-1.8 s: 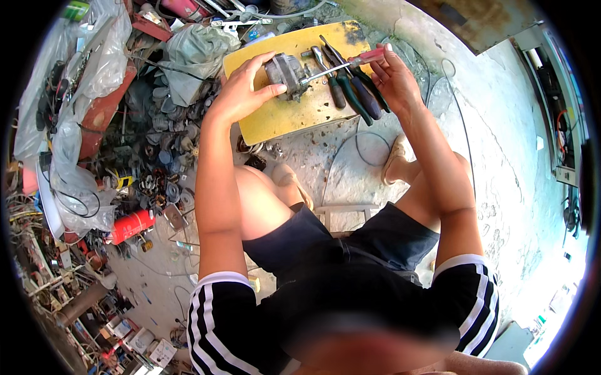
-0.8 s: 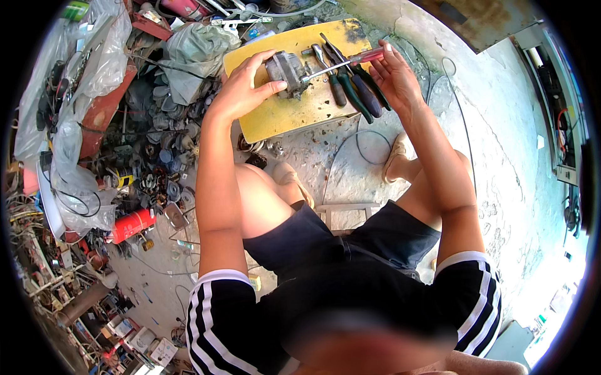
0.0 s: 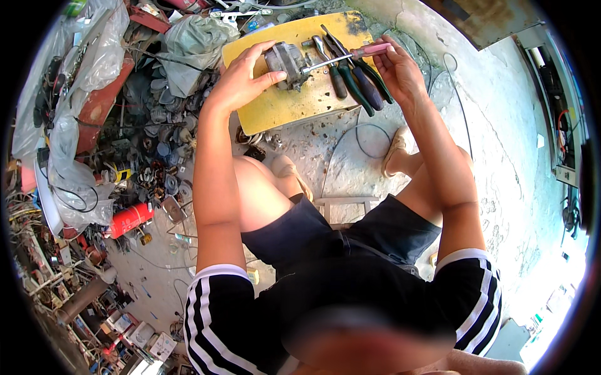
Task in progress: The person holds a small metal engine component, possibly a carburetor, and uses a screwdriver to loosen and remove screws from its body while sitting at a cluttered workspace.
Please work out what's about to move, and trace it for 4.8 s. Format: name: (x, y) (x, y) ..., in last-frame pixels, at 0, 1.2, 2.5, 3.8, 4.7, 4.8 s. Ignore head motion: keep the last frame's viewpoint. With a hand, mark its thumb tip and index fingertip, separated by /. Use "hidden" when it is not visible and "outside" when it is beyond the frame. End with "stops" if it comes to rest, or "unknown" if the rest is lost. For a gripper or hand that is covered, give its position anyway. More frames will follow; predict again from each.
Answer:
right hand: (391, 41)/(382, 35) (384, 41)/(375, 46) (387, 44)/(379, 39) stops

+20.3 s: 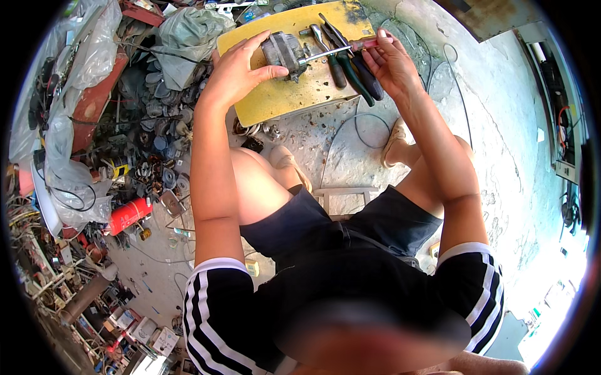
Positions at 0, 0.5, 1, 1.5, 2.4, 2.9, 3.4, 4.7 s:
red-handled screwdriver: (347, 48) (363, 36) (383, 65) (332, 60) (340, 46) (367, 76) (374, 95) (380, 57)
long thin metal screw: hidden hidden hidden hidden hidden (269, 83) (315, 89) hidden
left hand: (285, 73)/(266, 32) (280, 62)/(262, 37) (279, 78)/(270, 66) (279, 74)/(272, 65) (276, 74)/(270, 68) (256, 90)/(252, 83) (299, 90)/(291, 73) (281, 78)/(268, 36)
right hand: (382, 37)/(377, 31) (402, 27)/(392, 24) (356, 28)/(360, 36) (314, 67)/(313, 55) (329, 53)/(329, 45) (326, 59)/(329, 54) (328, 89)/(331, 88) (406, 13)/(386, 40)

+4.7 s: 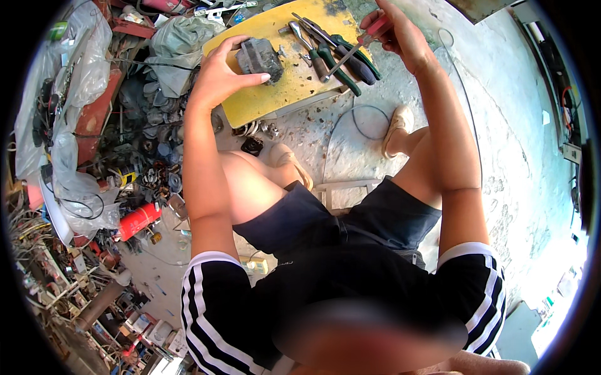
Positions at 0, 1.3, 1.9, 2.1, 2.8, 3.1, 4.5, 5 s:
grey metal engine component: (260, 61) (252, 48) (252, 52) stops
red-handled screwdriver: (360, 45) (326, 28) (321, 34) stops
left hand: (263, 77)/(248, 39) (267, 66)/(231, 31) (266, 70)/(237, 33) (267, 72)/(241, 33) (260, 73)/(242, 34) (260, 73)/(243, 33) (263, 73)/(241, 36) (262, 73)/(240, 36)
right hand: outside/(365, 27) (367, 6)/(350, 16) (354, 7)/(350, 25) (353, 7)/(358, 27) (350, 10)/(369, 36) (351, 11)/(362, 33) (364, 15)/(355, 12) (363, 13)/(354, 12)

